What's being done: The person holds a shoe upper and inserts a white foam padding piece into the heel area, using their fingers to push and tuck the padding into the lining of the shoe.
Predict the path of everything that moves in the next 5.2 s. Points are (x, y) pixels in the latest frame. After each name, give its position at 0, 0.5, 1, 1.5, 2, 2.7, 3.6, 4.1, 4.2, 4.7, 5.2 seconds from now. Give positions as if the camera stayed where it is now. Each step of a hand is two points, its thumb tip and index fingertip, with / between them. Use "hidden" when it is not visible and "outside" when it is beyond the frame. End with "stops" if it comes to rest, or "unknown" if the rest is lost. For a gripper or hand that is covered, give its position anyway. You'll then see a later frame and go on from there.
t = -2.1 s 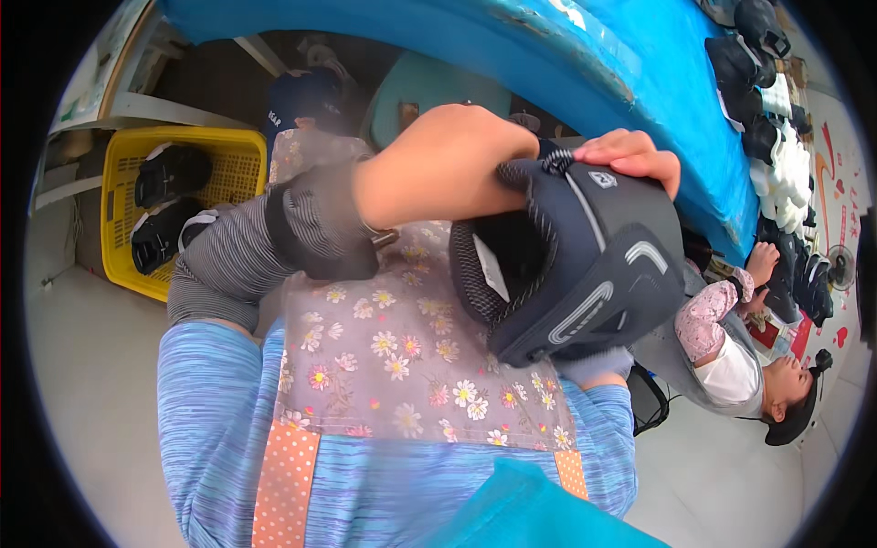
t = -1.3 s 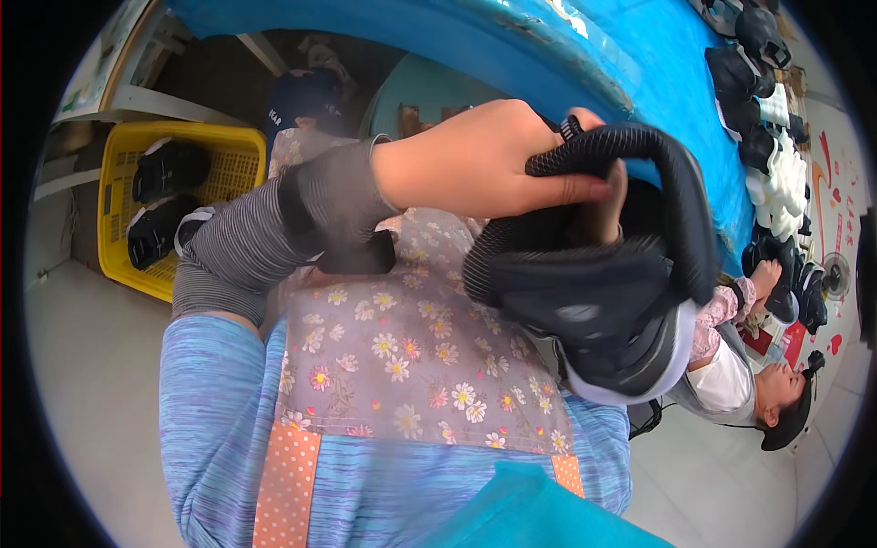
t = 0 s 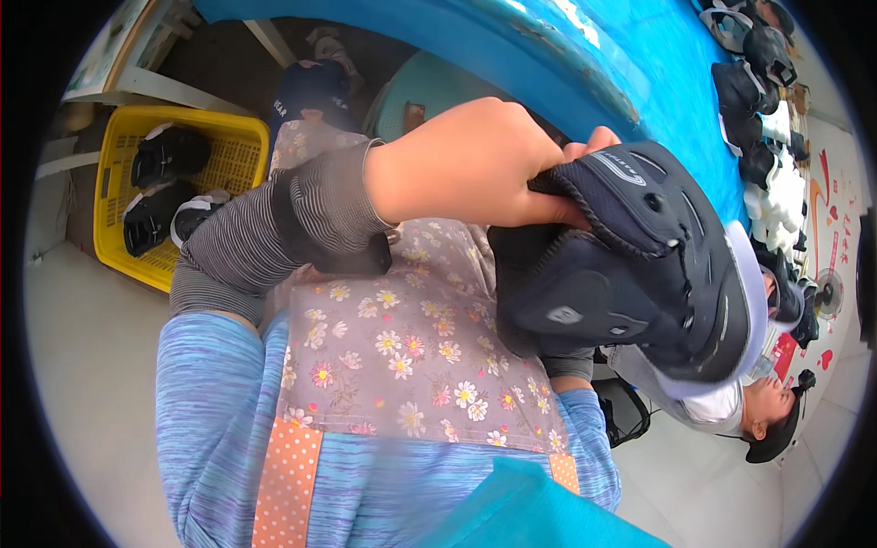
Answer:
navy shoe upper with logo tongue: (630, 267) (603, 268) (584, 270) (552, 237) (511, 196) (479, 210) (472, 220) (508, 196) (521, 191) (457, 82) (424, 40)
left hand: (565, 214)/(535, 180) (558, 163)/(568, 135) (552, 174)/(573, 150) (521, 163)/(565, 123) (461, 160)/(504, 132) (426, 174)/(466, 137) (430, 181)/(457, 160) (447, 156)/(470, 121) (445, 130)/(465, 99) (417, 44)/(424, 27) (440, 12)/(459, 24)
right hand: (602, 209)/(593, 183) (597, 231)/(600, 199) (544, 226)/(546, 191) (614, 180)/(613, 145) (503, 193)/(533, 158) (487, 196)/(494, 168) (467, 208)/(454, 177) (631, 222)/(640, 210) (624, 220)/(634, 208) (531, 115)/(534, 81) (483, 106)/(472, 87)

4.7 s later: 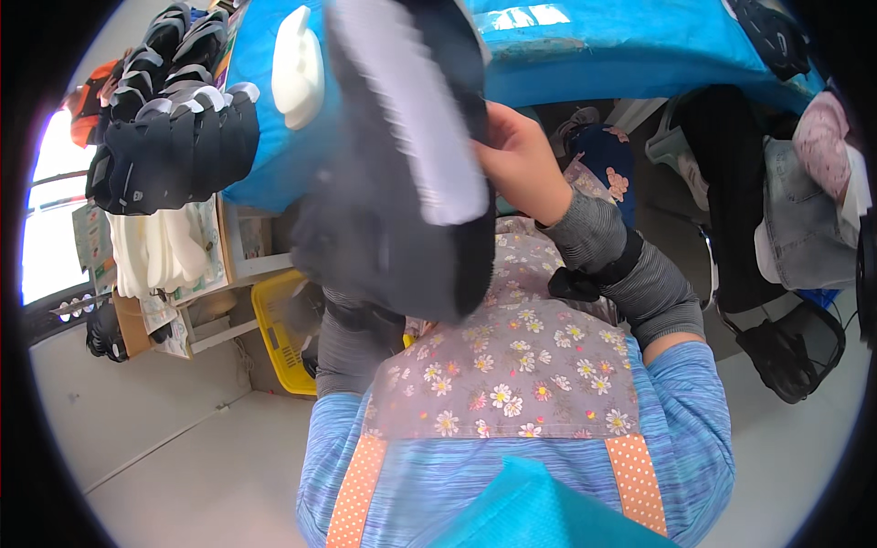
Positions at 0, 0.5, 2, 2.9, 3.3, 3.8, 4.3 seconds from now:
navy shoe upper with logo tongue: (404, 164) (364, 160) (576, 138) (397, 104) (389, 95) (488, 31) (453, 45)
left hand: (367, 163)/(371, 143) (357, 137)/(388, 121) (509, 276)/(513, 220) (290, 150)/(321, 141) (309, 147)/(341, 138) (342, 131)/(415, 76) (402, 124)/(354, 99)
right hand: (446, 148)/(439, 120) (419, 169)/(418, 157) (548, 121)/(524, 104) (482, 121)/(476, 98) (461, 128)/(470, 101) (480, 100)/(468, 78) (467, 131)/(457, 97)

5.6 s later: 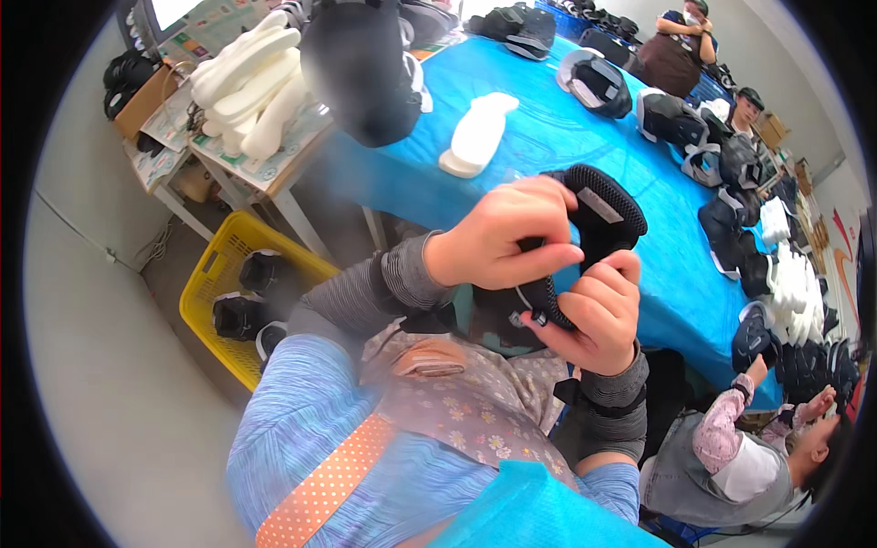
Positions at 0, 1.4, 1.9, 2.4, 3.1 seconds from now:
navy shoe upper with logo tongue: (582, 233) outside outside hidden hidden
stack of nested navy shoe uppers: (363, 71) (363, 71) (363, 71) (372, 84) (360, 97)
left hand: (573, 269)/(553, 247) outside outside outside (312, 98)/(336, 90)
right hand: (528, 313)/(569, 315) (418, 99)/(445, 65) outside outside (321, 11)/outside

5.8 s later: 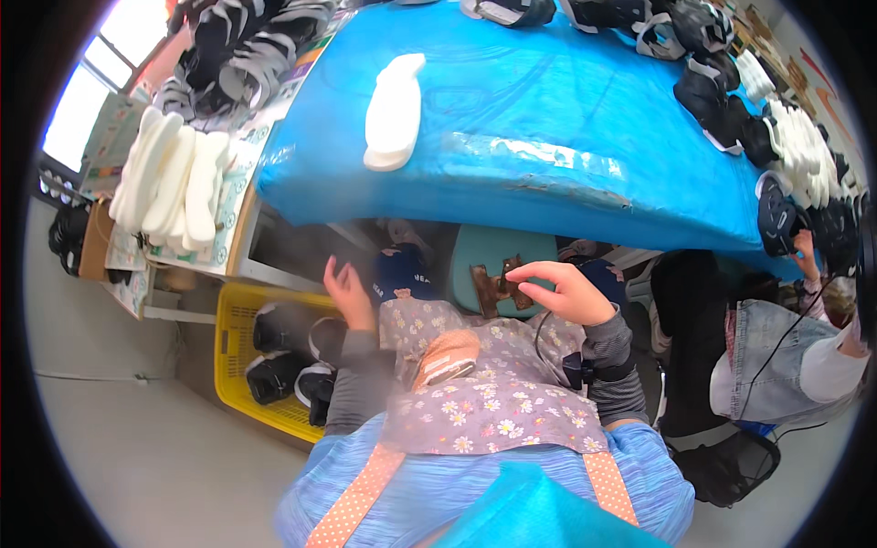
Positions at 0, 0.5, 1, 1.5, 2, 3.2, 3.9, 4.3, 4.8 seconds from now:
white foam padding piece: (393, 110) (403, 98) (419, 91) (405, 86) (536, 31) (538, 160) (562, 166) (570, 156) (524, 35)
white foam padding piece: (401, 148) (395, 137) (389, 127) (384, 119) (398, 110) stops
left hand: (351, 273)/(328, 263) (402, 145)/(353, 130) (408, 165)/(356, 140) (412, 163)/(362, 139) (416, 164)/(380, 138) (521, 196)/(510, 135) (549, 212)/(547, 147) (482, 139)/(479, 107) (468, 145)/(460, 128)
right hand: (524, 289)/(512, 277) (565, 286)/(556, 274) (414, 171)/(405, 147) (389, 146)/(391, 130) (616, 83)/(605, 67) (543, 192)/(549, 153) (536, 187)/(551, 158) (580, 163)/(580, 150) (535, 27)/(531, 30)

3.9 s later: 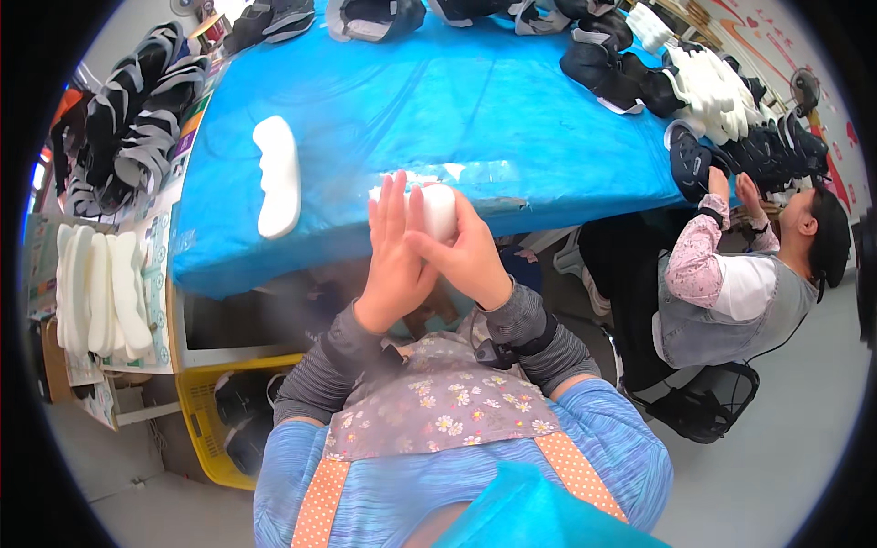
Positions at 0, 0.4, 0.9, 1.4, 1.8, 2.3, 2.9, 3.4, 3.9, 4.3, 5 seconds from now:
white foam padding piece: (430, 211) (449, 180) (390, 53) (372, 35) (395, 43) outside (424, 106) (533, 283) (564, 285) (583, 237) (524, 207)
black inside-out shoe upper with gray lining: (374, 16) (374, 16) (374, 16) (374, 16) (380, 7) (379, 13) (373, 53) (391, 53) (391, 60) (406, 141) (418, 153)
left hand: (439, 244)/(418, 185) (362, 179)/(353, 148) (353, 186)/(342, 170) (357, 186)/(347, 169) (355, 183)/(346, 166) (363, 182)/(354, 165) (355, 182)/(345, 167) (377, 53)/(390, 29) (369, 37)/(375, 27) (421, 42)/(420, 23) (415, 117)/(415, 85)
right hand: (415, 231)/(428, 191) (464, 179)/(463, 163) (400, 41)/(399, 44) (377, 28)/(392, 22) (404, 42)/(418, 35) outside (455, 106)/(447, 91) (556, 289)/(551, 274) (582, 299)/(582, 284) (611, 257)/(604, 238) (568, 222)/(568, 190)

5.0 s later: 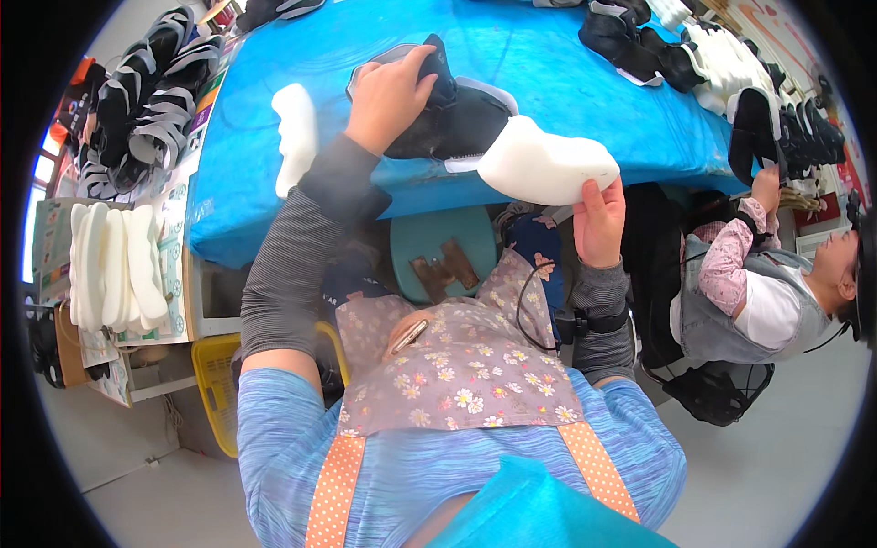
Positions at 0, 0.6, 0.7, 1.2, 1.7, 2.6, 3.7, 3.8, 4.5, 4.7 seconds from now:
white foam padding piece: (545, 164) (508, 53) (473, 27) (366, 26) (403, 90) (395, 117) (379, 112) (377, 114) (371, 117) (368, 118)
black inside-out shoe upper with gray lining: (438, 112) (431, 114) (438, 115) (389, 142) (411, 158) stops
left hand: (435, 80)/(434, 48) (431, 113)/(441, 83) (437, 114)/(434, 77) (454, 138)/(456, 135) (344, 130)/(331, 119) (351, 140)/(349, 120) (338, 135)/(353, 124) (333, 128)/(348, 123) (356, 115)/(352, 108) (345, 111)/(340, 109)
right hand: (589, 181)/(589, 151) (572, 77)/(542, 54) (547, 50)/(513, 33) (438, 22)/(416, 19) (438, 103)/(449, 70) (423, 122)/(427, 93) (405, 115)/(406, 88) (405, 117)/(405, 90) (392, 120)/(394, 94) (390, 122)/(390, 100)

